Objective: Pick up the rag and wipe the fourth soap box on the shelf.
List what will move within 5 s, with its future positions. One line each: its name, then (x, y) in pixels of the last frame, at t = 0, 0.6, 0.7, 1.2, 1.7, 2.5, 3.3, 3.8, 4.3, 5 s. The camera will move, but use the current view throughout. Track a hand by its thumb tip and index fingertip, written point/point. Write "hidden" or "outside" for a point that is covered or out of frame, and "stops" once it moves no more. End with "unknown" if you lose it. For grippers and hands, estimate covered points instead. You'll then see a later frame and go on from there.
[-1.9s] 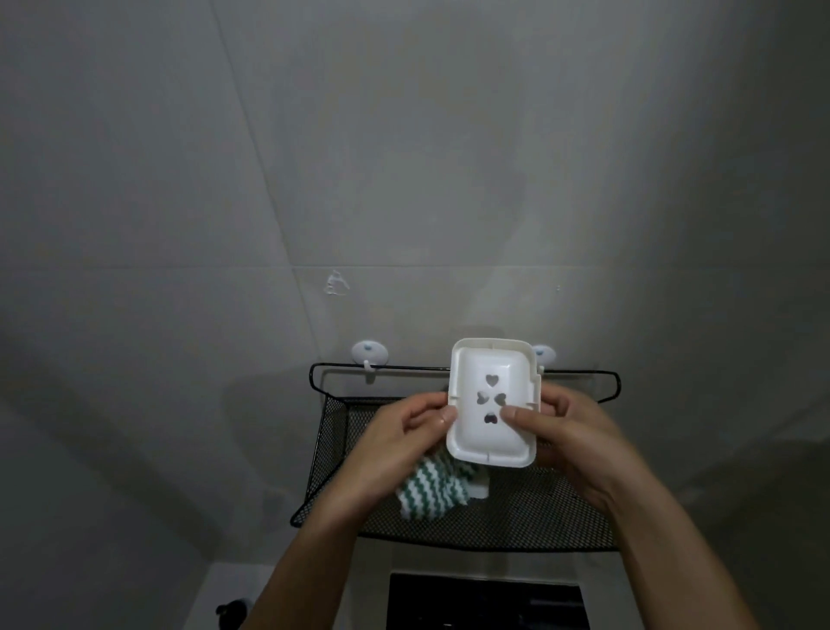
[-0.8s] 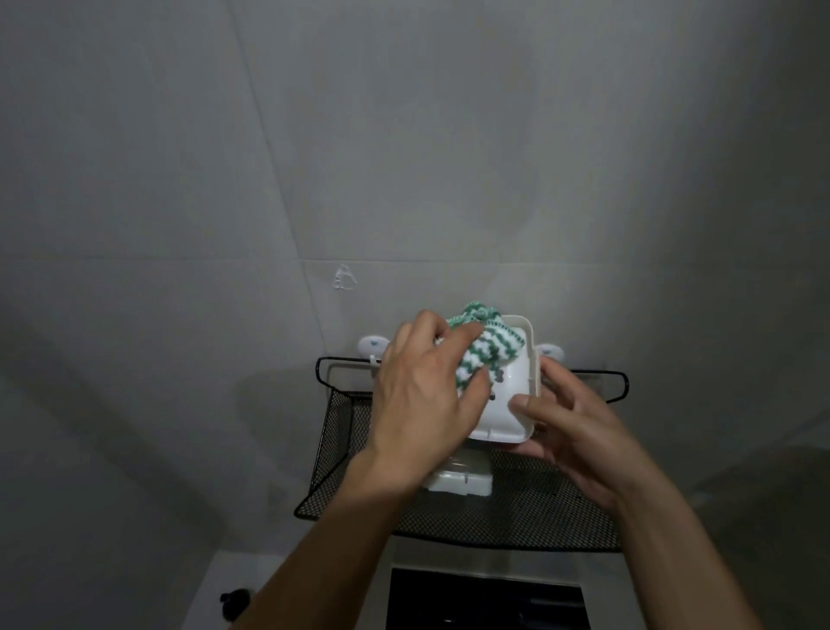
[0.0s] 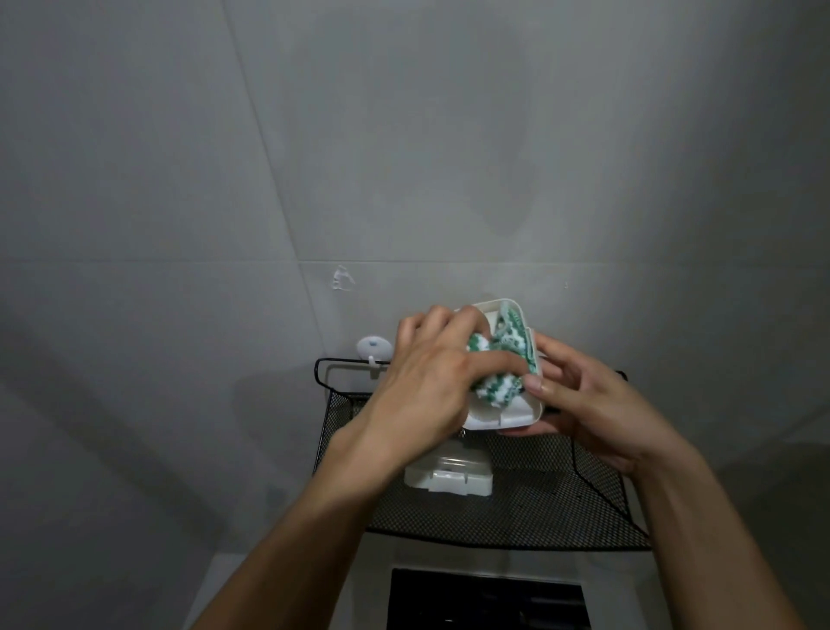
white soap box with clear lid and heart-shaped holes: (499, 365) (488, 366) (488, 366) (496, 356) (512, 343) (512, 361) (518, 339) (533, 320) (523, 333) (553, 342)
green and white striped rag: (499, 360) (489, 354) (492, 361) (501, 399) (497, 391) (464, 371) (493, 350) (490, 341) (492, 343) (457, 407)
left hand: (499, 373)/(527, 357) (470, 354)/(510, 333) (479, 358)/(513, 340) (504, 391)/(511, 402) (467, 400)/(514, 383) (437, 393)/(465, 363) (488, 354)/(479, 311) (475, 345)/(485, 308) (466, 353)/(487, 305) (424, 409)/(462, 411)
right hand: (521, 379)/(504, 331) (513, 368)/(484, 343) (516, 360)/(484, 347) (526, 352)/(502, 335) (537, 348)/(532, 328) (530, 378)/(535, 350) (520, 378)/(539, 343) (536, 356)/(557, 325) (527, 366)/(536, 331) (569, 374)/(576, 347)

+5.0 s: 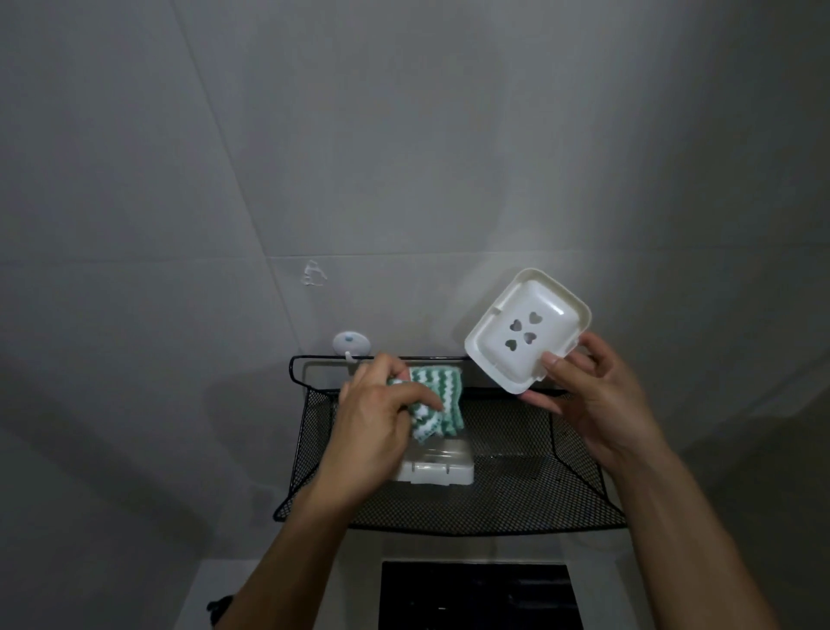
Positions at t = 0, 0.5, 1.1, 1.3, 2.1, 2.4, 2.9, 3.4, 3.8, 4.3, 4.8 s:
white soap box with clear lid and heart-shaped holes: (527, 330) (505, 353) (476, 370) (457, 378) (462, 397) (462, 395) (475, 401) (503, 394) (495, 384) (480, 373) (477, 365)
green and white striped rag: (432, 399) (442, 467) (424, 469) (424, 469) (424, 469) (424, 469) (424, 469) (439, 470) (401, 363) (433, 349) (418, 347)
left hand: (401, 402)/(438, 403) (435, 469)/(454, 437) (418, 381)/(427, 368) (410, 381)/(402, 340) (403, 355)/(412, 355) (400, 354)/(407, 343) (421, 393)/(417, 364) (419, 469)/(428, 451) (385, 358)/(379, 347) (447, 370)/(434, 344) (456, 368)/(451, 343)
right hand: (542, 360)/(548, 334) (519, 380)/(521, 346) (482, 399)/(482, 354) (500, 429)/(489, 368) (499, 443)/(493, 374) (499, 446)/(494, 368) (519, 415)/(499, 387) (545, 413)/(527, 388) (534, 407)/(520, 381) (511, 393)/(500, 366) (495, 388)/(486, 359)

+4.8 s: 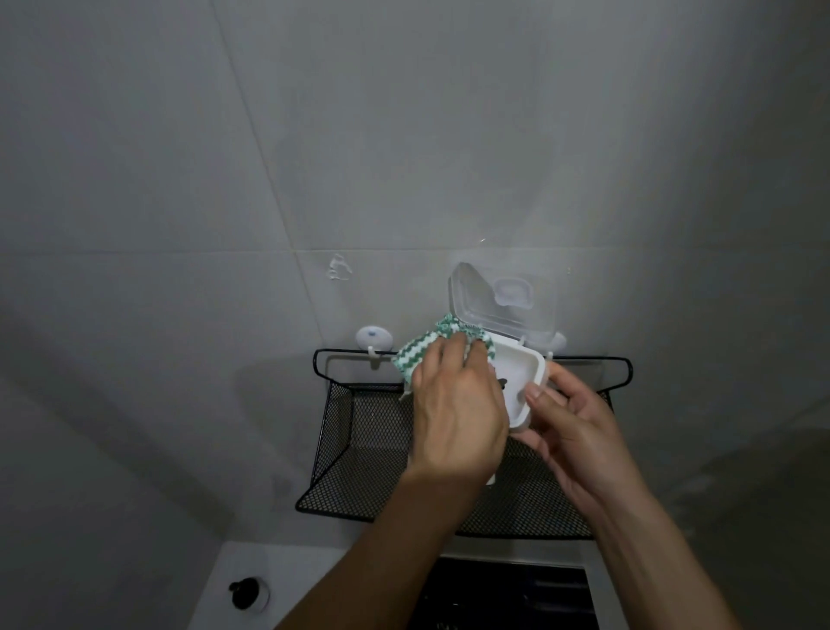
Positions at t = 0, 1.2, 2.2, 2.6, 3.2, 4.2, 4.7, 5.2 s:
white soap box with clear lid and heart-shaped holes: (503, 364) (501, 356) (495, 354) (503, 345) (514, 362) (518, 358) (501, 367) (513, 360)
green and white striped rag: (444, 344) (475, 336) (512, 360) (543, 366) (524, 408) (497, 379) (501, 330) (485, 352)
left hand: (481, 366)/(476, 340) (493, 358)/(511, 327) (506, 354)/(507, 337) (550, 364)/(542, 348) (512, 417)/(541, 395) (490, 389)/(493, 373) (495, 372)/(508, 358) (473, 363)/(467, 360)
right hand: (522, 388)/(513, 358) (525, 377)/(517, 343) (523, 376)/(510, 343) (559, 359)/(529, 343) (552, 373)/(530, 359) (559, 364)/(538, 347) (542, 367)/(521, 354) (550, 366)/(541, 354)

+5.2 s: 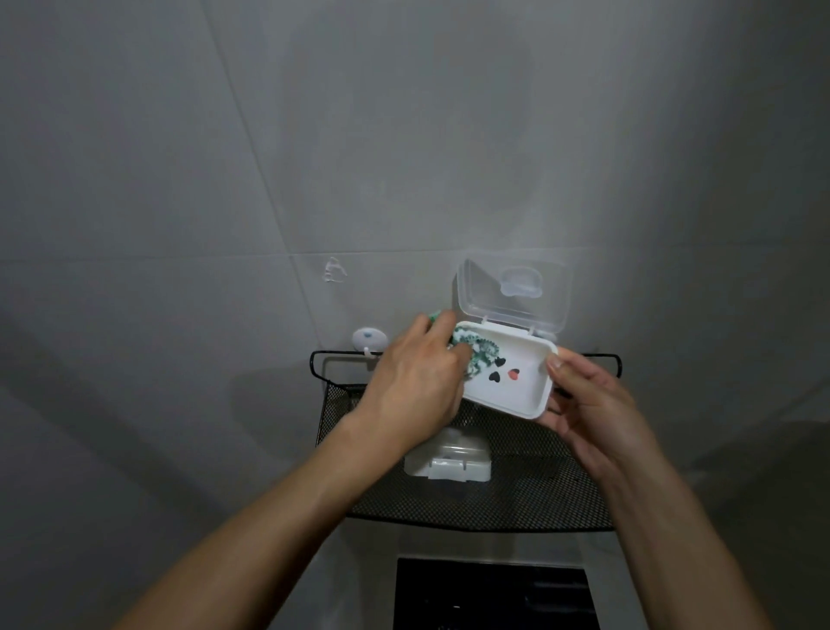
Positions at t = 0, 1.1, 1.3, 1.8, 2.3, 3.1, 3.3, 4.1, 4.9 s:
white soap box with clear lid and heart-shaped holes: (504, 359) (519, 381) (517, 388) (492, 398) (496, 353) (527, 339) (528, 340) (503, 323) (513, 321)
green and white striped rag: (475, 349) (460, 449) (453, 464) (436, 465) (436, 465) (449, 464) (454, 471) (464, 376) (512, 387)
left hand: (465, 362)/(459, 359) (459, 442)/(466, 431) (457, 439)/(449, 425) (453, 342)/(448, 333) (418, 395)/(424, 392) (436, 478)/(460, 429) (437, 477)/(467, 437) (471, 376)/(462, 343) (503, 378)/(529, 349)
right hand: (540, 363)/(531, 352) (556, 378)/(545, 371) (555, 380)/(545, 372) (509, 377)/(502, 365) (553, 394)/(542, 368) (558, 399)/(532, 391) (560, 398)/(533, 390) (529, 385)/(509, 371) (535, 383)/(514, 367)

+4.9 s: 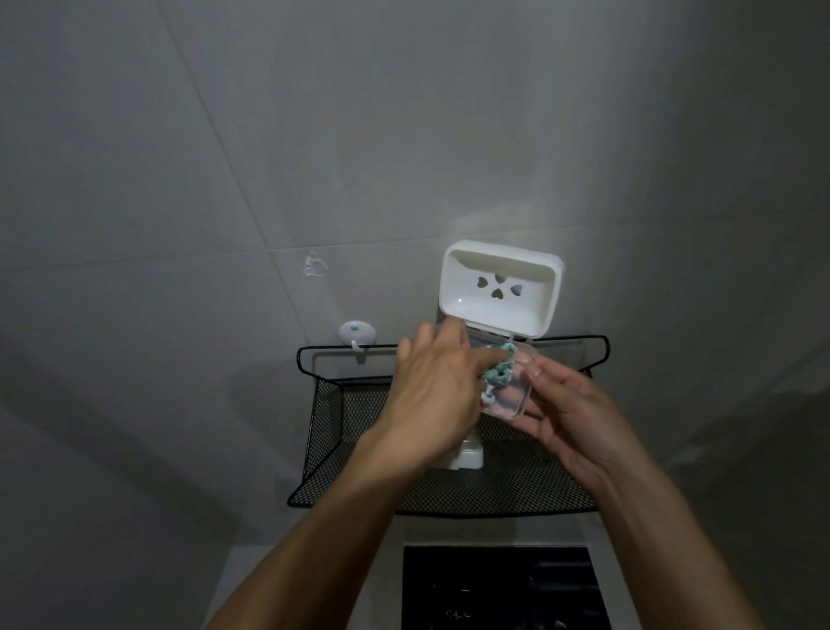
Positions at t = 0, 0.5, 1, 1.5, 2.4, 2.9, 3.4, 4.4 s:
white soap box with clear lid and heart-shaped holes: (497, 307) (475, 303) (497, 291) (498, 297) (492, 302) (498, 309) (498, 327) (494, 313)
green and white striped rag: (495, 373) (495, 385) (508, 389) (497, 410) (505, 373) (462, 359) (444, 413) (420, 468)
left hand: (488, 364)/(514, 333) (493, 358)/(517, 340) (512, 381)/(529, 370) (510, 400)/(516, 390) (496, 390)/(516, 350) (456, 371)/(455, 357) (435, 385)/(463, 398) (430, 383)/(434, 378)
right hand: (521, 368)/(500, 352) (505, 365)/(481, 355) (525, 354)/(500, 341) (529, 356)/(502, 347) (528, 359)/(503, 351) (529, 364)/(513, 356) (535, 378)/(518, 371) (489, 384)/(480, 361)

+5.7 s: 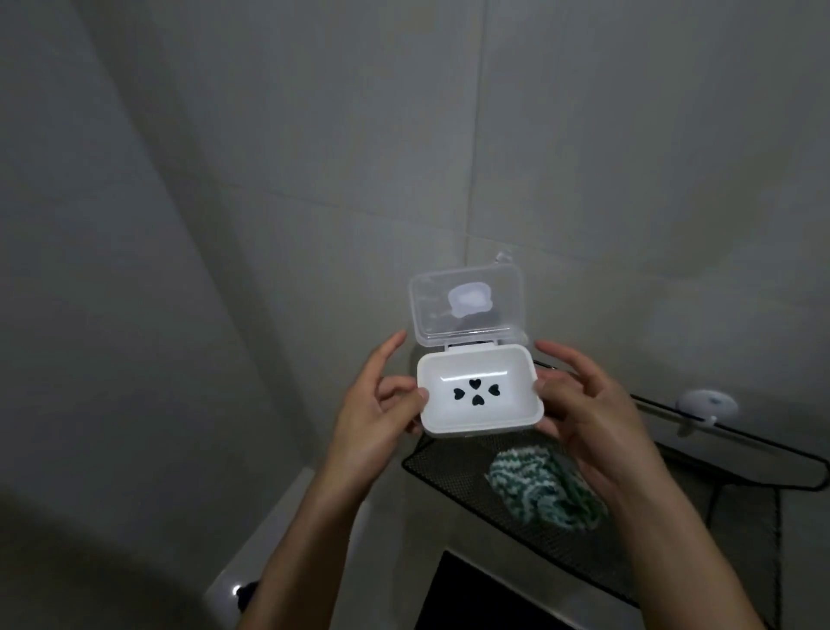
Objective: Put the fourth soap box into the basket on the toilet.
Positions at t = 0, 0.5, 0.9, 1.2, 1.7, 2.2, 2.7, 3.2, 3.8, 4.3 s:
white soap box with clear lid and heart-shaped holes: (477, 374) (382, 481) outside outside hidden hidden hidden hidden hidden hidden
left hand: (421, 393)/(404, 333) (324, 542)/(306, 459) outside unknown
right hand: (530, 390)/(531, 349) (449, 467)/(413, 402) outside/(198, 602) outside unknown

